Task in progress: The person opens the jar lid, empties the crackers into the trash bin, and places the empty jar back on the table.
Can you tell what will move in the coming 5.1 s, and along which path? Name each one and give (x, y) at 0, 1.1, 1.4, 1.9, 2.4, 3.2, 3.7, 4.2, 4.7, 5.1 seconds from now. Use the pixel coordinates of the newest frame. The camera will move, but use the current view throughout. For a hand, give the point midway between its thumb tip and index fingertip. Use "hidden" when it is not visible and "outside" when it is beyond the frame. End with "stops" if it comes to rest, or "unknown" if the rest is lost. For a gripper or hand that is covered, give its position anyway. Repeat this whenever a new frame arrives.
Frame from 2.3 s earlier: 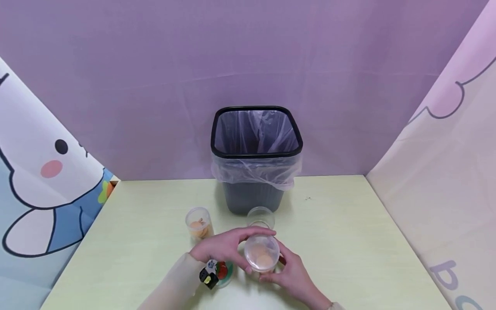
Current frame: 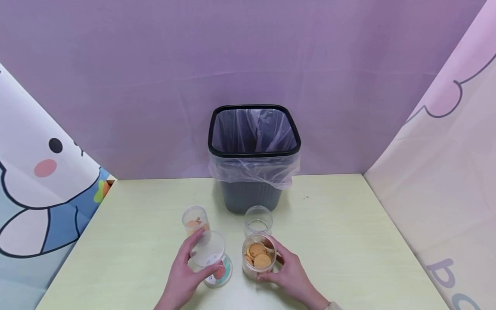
wide clear plastic jar: (259, 257) (259, 257) (258, 256) (258, 257) (259, 257) (258, 256) (258, 257) (257, 257) (263, 256) (280, 243)
wide translucent lid: (207, 248) (187, 260) (188, 261) (188, 261) (188, 261) (188, 261) (188, 261) (188, 261) (188, 261) hidden
bunch of round crackers: (258, 257) (258, 257) (258, 256) (258, 256) (257, 256) (258, 256) (258, 257) (256, 257) (263, 255) (279, 243)
left hand: (210, 247) (184, 256) (181, 249) (173, 227) (183, 192) (211, 147) (215, 137) (212, 134) stops
right hand: (258, 256) (258, 256) (259, 256) (259, 256) (258, 256) (258, 256) (258, 258) (255, 257) (262, 253) (279, 241)

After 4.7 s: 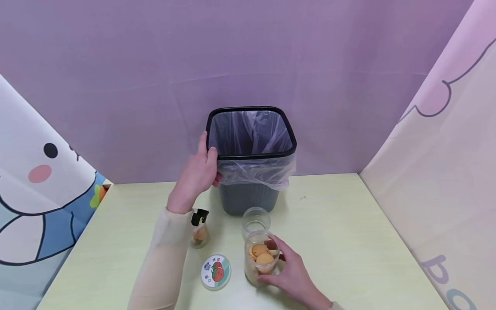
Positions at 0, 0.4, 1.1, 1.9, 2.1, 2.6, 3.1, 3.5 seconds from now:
wide clear plastic jar: (261, 257) (277, 244) (317, 197) (327, 159) (325, 153) (320, 135) (310, 120) (305, 119)
bunch of round crackers: (261, 257) (277, 244) (316, 202) (327, 166) (325, 160) (324, 141) (316, 126) (312, 124)
right hand: (260, 255) (277, 241) (318, 194) (329, 158) (326, 152) (320, 135) (310, 121) (306, 121)

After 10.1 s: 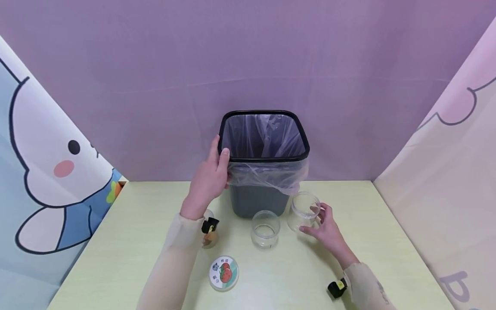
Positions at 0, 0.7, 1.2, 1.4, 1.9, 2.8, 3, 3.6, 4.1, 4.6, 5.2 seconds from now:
narrow clear jar with snacks: (209, 233) (209, 233) (209, 233) (209, 233) (206, 227) (234, 243) (244, 251) (261, 263) stops
left hand: (221, 142) (209, 178) (199, 206) (197, 213) (202, 221) (230, 237) (240, 247) (260, 263) stops
right hand: (309, 216) (322, 223) (328, 235) (326, 237) (317, 241) (283, 256) (275, 261) (259, 266) stops

